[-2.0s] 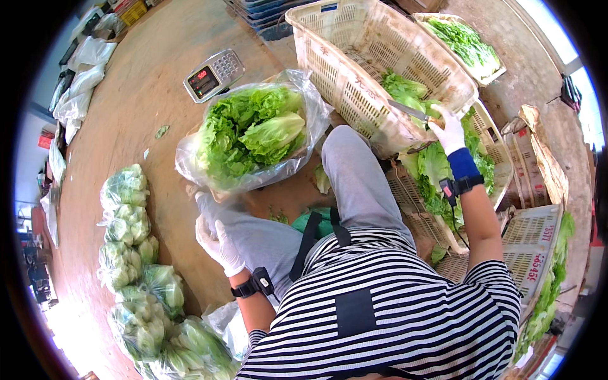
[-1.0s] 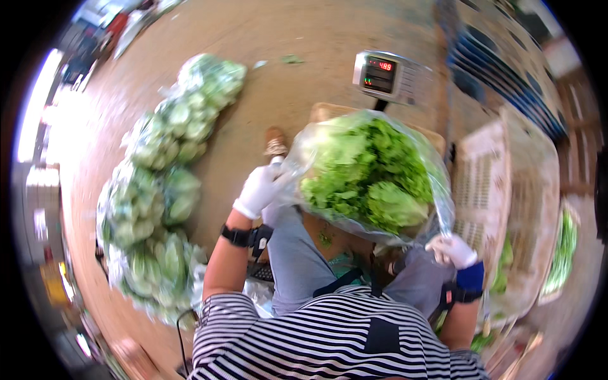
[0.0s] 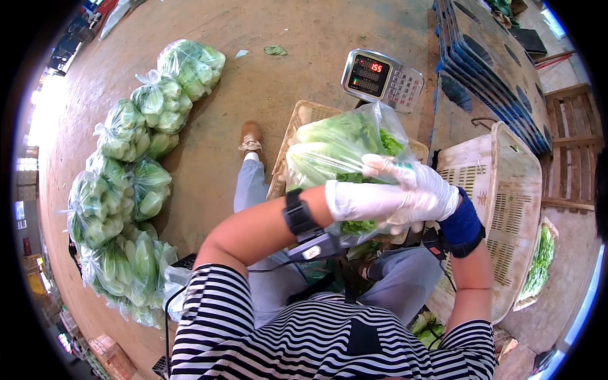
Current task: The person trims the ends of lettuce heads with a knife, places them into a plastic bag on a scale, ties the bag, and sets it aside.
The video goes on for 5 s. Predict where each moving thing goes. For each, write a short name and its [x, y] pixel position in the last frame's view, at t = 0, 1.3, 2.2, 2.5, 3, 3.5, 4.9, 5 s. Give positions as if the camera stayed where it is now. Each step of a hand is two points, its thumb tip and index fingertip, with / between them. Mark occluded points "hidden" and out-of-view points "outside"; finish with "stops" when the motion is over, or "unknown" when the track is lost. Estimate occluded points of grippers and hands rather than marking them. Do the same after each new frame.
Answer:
clear plastic bag filled with lettuce: [350, 161] [353, 168] [352, 171] [340, 172] [345, 176] [353, 175] stops
left hand: [426, 204]/[418, 222] [364, 224]/[352, 227] [335, 163]/[336, 167] [339, 154]/[348, 136] [370, 176]/[376, 135] [326, 156]/[328, 154] [363, 242]/[366, 220] [365, 244]/[369, 222]
right hand: [389, 221]/[371, 166] [420, 141]/[420, 135] [435, 166]/[436, 165] [415, 186]/[413, 158] [359, 196]/[359, 182] [418, 197]/[416, 189] [366, 230]/[367, 223] [353, 231]/[354, 220]

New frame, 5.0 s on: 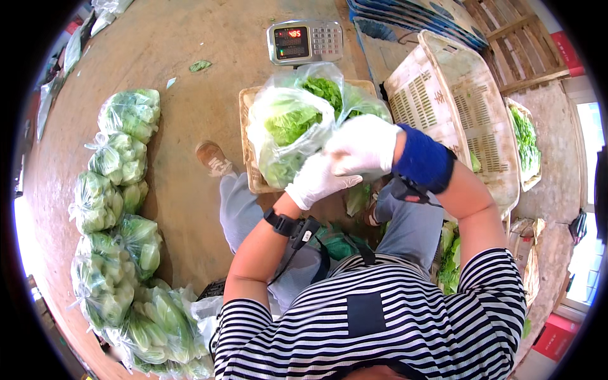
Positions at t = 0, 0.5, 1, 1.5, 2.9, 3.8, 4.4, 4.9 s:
left hand: [357, 176]/[350, 156] [315, 135]/[318, 135] [305, 119]/[314, 131] [313, 129]/[314, 125] [292, 100]/[292, 95] [332, 141]/[341, 132] [331, 123]/[332, 131] [329, 127]/[329, 130]
right hand: [339, 165]/[336, 156] [333, 68]/[331, 63] [344, 88]/[345, 86] [339, 118]/[338, 111] [347, 164]/[344, 156] [347, 125]/[346, 135] [359, 118]/[352, 119] [334, 114]/[340, 112]

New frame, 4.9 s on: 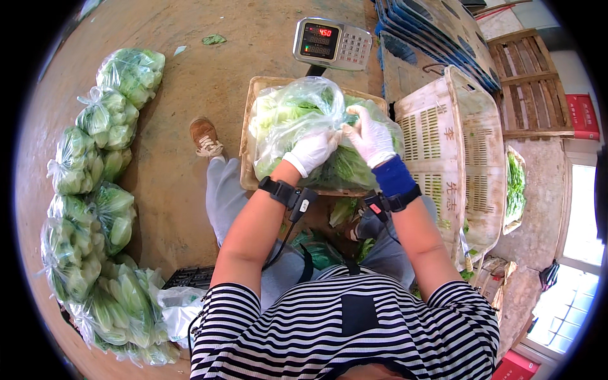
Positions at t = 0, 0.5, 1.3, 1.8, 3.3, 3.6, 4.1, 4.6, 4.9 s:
clear plastic bag filled with lettuce: [325, 133] [325, 135] [325, 135] [322, 136] [312, 125] [321, 129] [317, 125] [318, 131] [320, 132]
left hand: [336, 137]/[335, 140] [337, 139]/[336, 133] [323, 135]/[320, 135] [351, 175]/[348, 153] [364, 169]/[370, 169] [326, 125]/[319, 142] [314, 141]/[301, 148] [301, 106]/[305, 98] [353, 124]/[357, 100]
right hand: [347, 126]/[353, 124] [338, 140]/[333, 134] [344, 129]/[344, 132] [349, 139]/[361, 128] [362, 183]/[329, 138] [367, 157]/[370, 160] [389, 138]/[384, 156] [384, 138]/[380, 110] [340, 155]/[330, 133]

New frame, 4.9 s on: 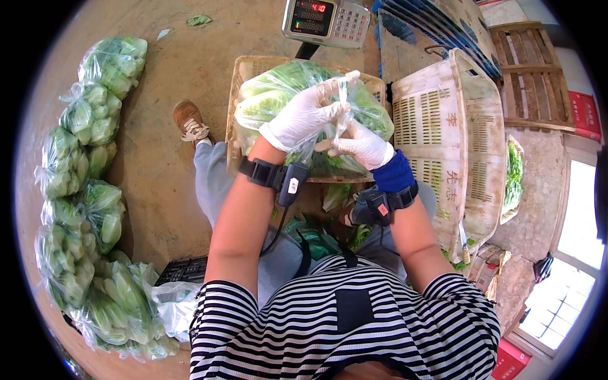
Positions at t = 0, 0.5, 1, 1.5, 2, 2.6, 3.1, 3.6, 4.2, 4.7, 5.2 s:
clear plastic bag filled with lettuce: [312, 117] [312, 119] [308, 117] [303, 116] [311, 114] [335, 114] [163, 78] [142, 130] stops
left hand: [350, 109]/[354, 82] [337, 111]/[341, 115] [323, 142]/[319, 140] [353, 176]/[337, 176] [332, 144]/[325, 140] [235, 93]/[250, 97] [135, 146]/[145, 120] [125, 153]/[128, 164] [168, 281]/[183, 283] [216, 294]/[215, 294] [213, 318]/[215, 318]
right hand: [334, 142]/[323, 116] [346, 129]/[348, 130] [383, 87]/[373, 79] [338, 65]/[329, 61] [331, 134]/[325, 124] [532, 34]/[537, 88] unknown

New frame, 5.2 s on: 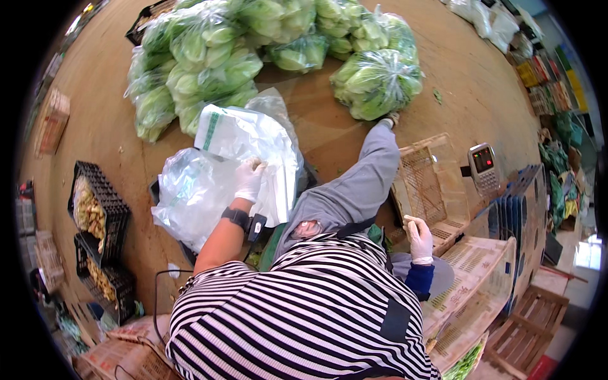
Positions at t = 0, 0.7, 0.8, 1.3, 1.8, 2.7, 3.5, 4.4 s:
empty clear plastic bag: [249, 152] [253, 145] [251, 144] [259, 152] [244, 95] [376, 175] [388, 183] [409, 205]
left hand: [264, 164]/[259, 167] [280, 172]/[275, 172] [271, 169]/[269, 168] [247, 127]/[244, 125] [169, 60]/[189, 51] [347, 213]/[339, 206] [358, 203]/[362, 191] [421, 185]/[415, 183]
right hand: [412, 223]/[407, 219] [409, 236]/[405, 233] [410, 236]/[406, 233] [414, 229]/[409, 227] [417, 225]/[411, 219] [391, 206]/[381, 204] [400, 205]/[393, 209] [437, 189]/[432, 179]

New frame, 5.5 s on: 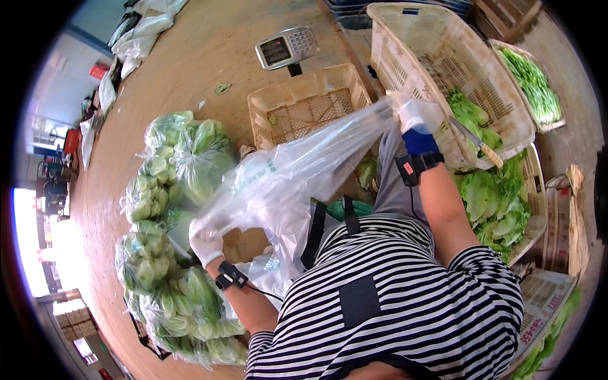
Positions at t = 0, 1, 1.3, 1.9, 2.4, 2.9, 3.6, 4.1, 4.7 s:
empty clear plastic bag: [318, 161] [357, 100] [358, 110] [317, 131] [277, 147] [255, 180] [294, 140] [277, 88] [307, 124]
second empty clear plastic bag: [261, 233] [242, 260] [265, 298] [256, 303] stops
left hand: [206, 226]/[203, 221] [239, 299]/[235, 297] [295, 314]/[284, 314] [307, 175]/[258, 158] [232, 191]/[230, 186] [206, 221]/[206, 211] [189, 139]/[187, 138] [231, 137]/[233, 137] [231, 118]/[238, 120]
right hand: [389, 96]/[383, 95] [401, 91]/[388, 72] [398, 94]/[393, 77] [327, 107]/[319, 93] [362, 94]/[344, 80] [343, 130]/[326, 119] [367, 98]/[364, 92] [389, 67]/[391, 62] [380, 59]/[383, 50]

